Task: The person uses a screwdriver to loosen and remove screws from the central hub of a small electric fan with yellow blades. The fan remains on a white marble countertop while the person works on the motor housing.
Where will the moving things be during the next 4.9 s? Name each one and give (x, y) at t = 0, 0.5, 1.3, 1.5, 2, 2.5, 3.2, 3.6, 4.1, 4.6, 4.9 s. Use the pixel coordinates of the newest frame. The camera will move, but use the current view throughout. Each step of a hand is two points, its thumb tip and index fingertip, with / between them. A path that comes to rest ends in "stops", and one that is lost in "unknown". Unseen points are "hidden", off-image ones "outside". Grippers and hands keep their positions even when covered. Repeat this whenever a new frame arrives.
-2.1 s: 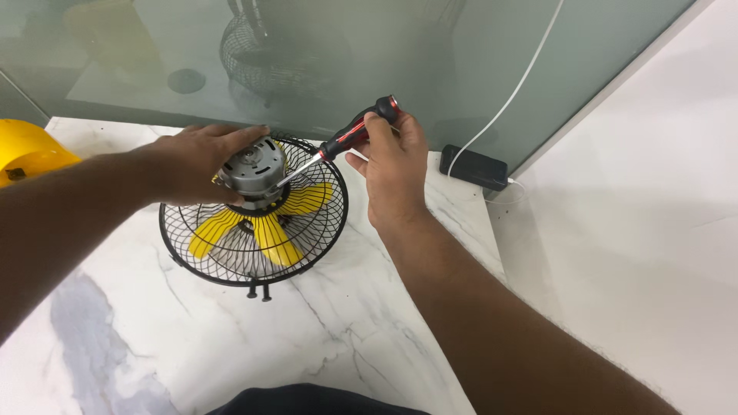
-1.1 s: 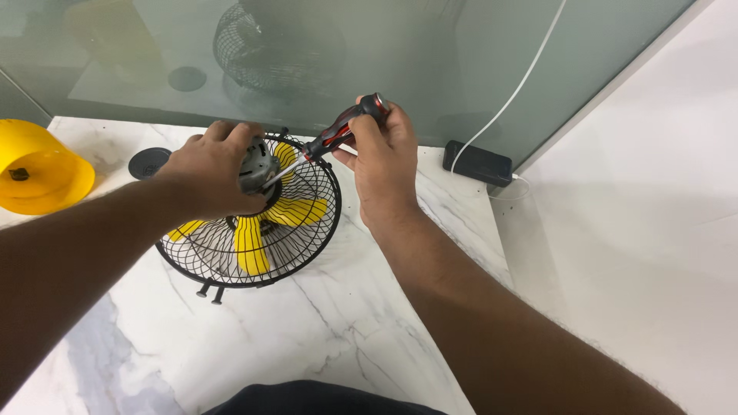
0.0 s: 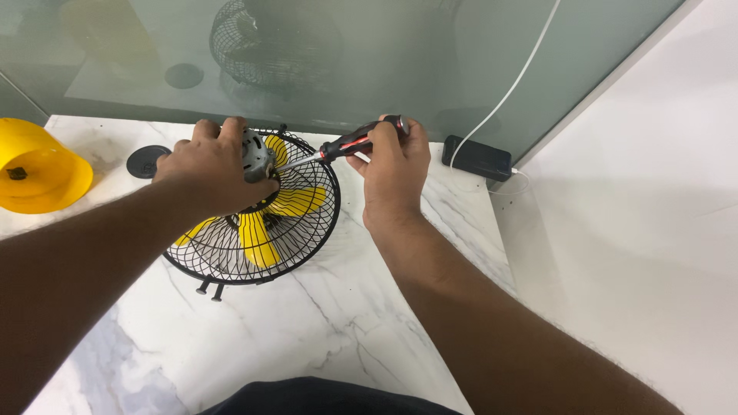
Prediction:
red and black screwdriver: (343, 145) (347, 161) (348, 171) (344, 172) (334, 168) (331, 172) (330, 172) (330, 167) (332, 169) (331, 164) (331, 163)
left hand: (275, 194)/(236, 130) (267, 194)/(238, 125) (272, 189)/(232, 127) (272, 189)/(231, 127) (274, 186)/(217, 132) (266, 206)/(224, 133) stops
right hand: (378, 129)/(380, 119) (396, 153)/(397, 151) (400, 166)/(396, 165) (395, 164)/(393, 162) (385, 149)/(374, 165) (371, 152)/(366, 184) (373, 149)/(360, 175) (367, 157)/(379, 153) (373, 160)/(374, 170) (387, 150)/(376, 160) (392, 155)/(377, 161)

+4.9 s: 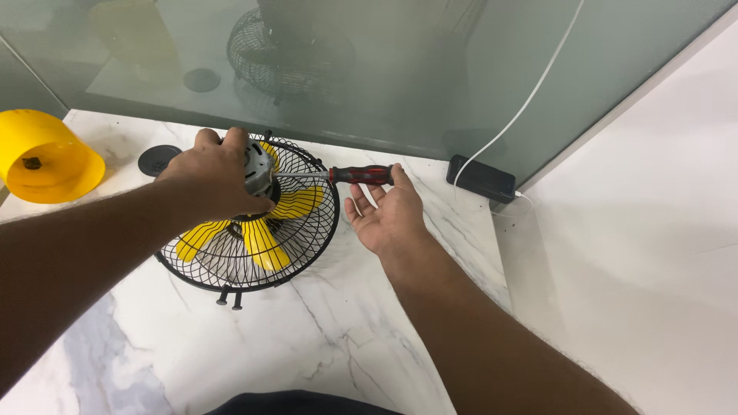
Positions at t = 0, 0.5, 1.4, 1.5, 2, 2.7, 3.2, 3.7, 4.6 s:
right hand: (399, 170)/(384, 175) (403, 172)/(380, 172) (395, 160)/(386, 171) (396, 168)/(388, 176) (392, 172)/(380, 177) (382, 174)/(370, 182) (382, 177)/(369, 187) (384, 167)/(380, 172) (373, 178)/(364, 190)

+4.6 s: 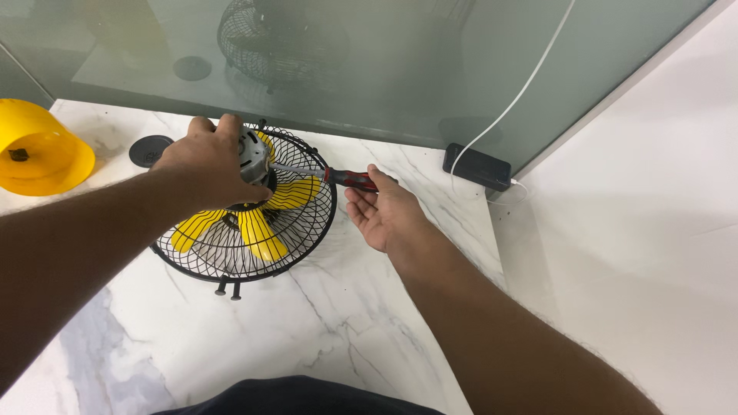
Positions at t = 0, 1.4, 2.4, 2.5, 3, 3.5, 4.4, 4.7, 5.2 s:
right hand: (371, 168)/(363, 180) (373, 163)/(366, 177) (380, 157)/(377, 164) (379, 167)/(379, 176) (384, 163)/(378, 171) (380, 168)/(376, 173) (378, 178)/(377, 184) (381, 161)/(374, 171) (382, 179)/(385, 168)

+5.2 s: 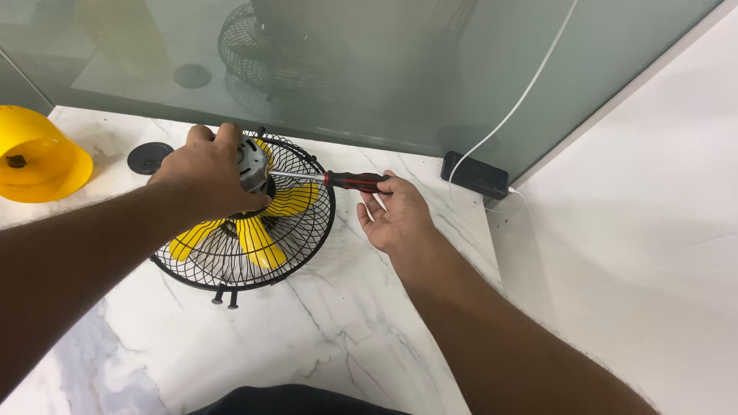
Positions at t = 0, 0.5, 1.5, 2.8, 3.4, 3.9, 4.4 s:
right hand: (383, 185)/(385, 174) (381, 181)/(378, 188) (380, 174)/(375, 183) (374, 173)/(368, 185) (391, 178)/(388, 182) (358, 151)/(370, 137) (340, 141)/(357, 149)

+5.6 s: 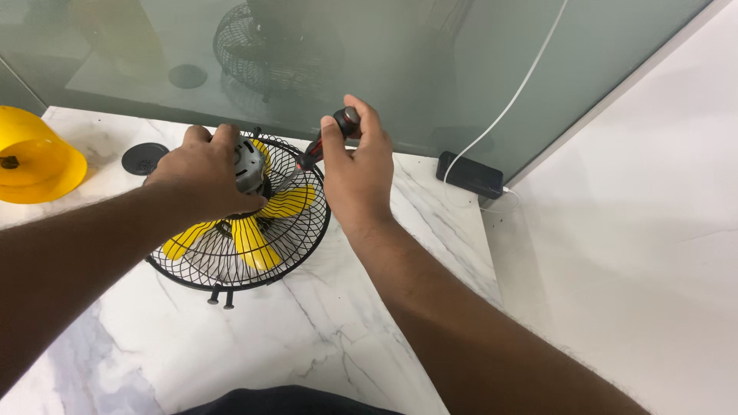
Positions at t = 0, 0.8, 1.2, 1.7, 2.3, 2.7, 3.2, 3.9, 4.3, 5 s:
red and black screwdriver: (314, 152) (314, 160) (305, 162) (293, 149) (293, 148) (295, 151) (293, 153) (292, 154) (298, 159) (302, 161)
caged fan with yellow blades and motor: (238, 211) (239, 210) (236, 207) (230, 201) (216, 202) (210, 206) (210, 206) (213, 207) stops
left hand: (264, 211)/(229, 137) (260, 215)/(230, 132) (258, 215)/(229, 131) (260, 209)/(223, 132) (258, 207)/(222, 133) (253, 210)/(224, 133) (251, 213)/(226, 131) (250, 220)/(237, 135) stops
right hand: (327, 122)/(346, 101) (324, 136)/(341, 108) (305, 138)/(323, 132) (296, 106)/(307, 118) (300, 108)/(308, 118) (307, 113)/(316, 124) (289, 127)/(323, 119) (297, 139)/(312, 136) (307, 131)/(318, 142) (314, 139)/(336, 142)

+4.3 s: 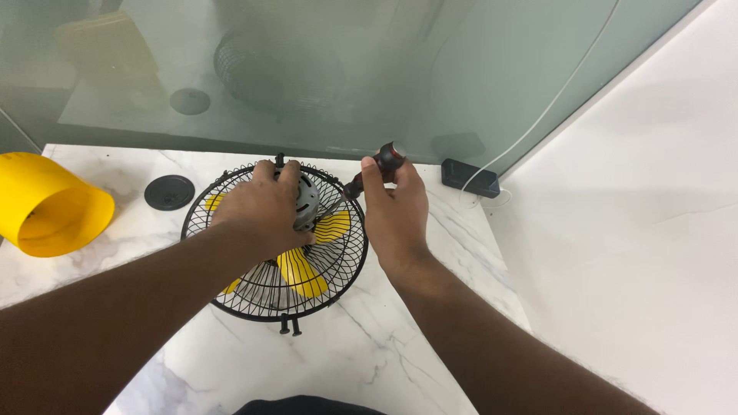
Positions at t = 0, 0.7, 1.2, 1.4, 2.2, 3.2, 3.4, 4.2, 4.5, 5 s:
right hand: (367, 161)/(371, 168) (375, 168)/(387, 167) (387, 166)/(398, 159) (392, 166)/(411, 164) (394, 171)/(409, 166) (394, 171)/(392, 168) (398, 173)/(403, 164) (397, 169)/(394, 168) (393, 165)/(403, 163) (397, 165)/(399, 159)

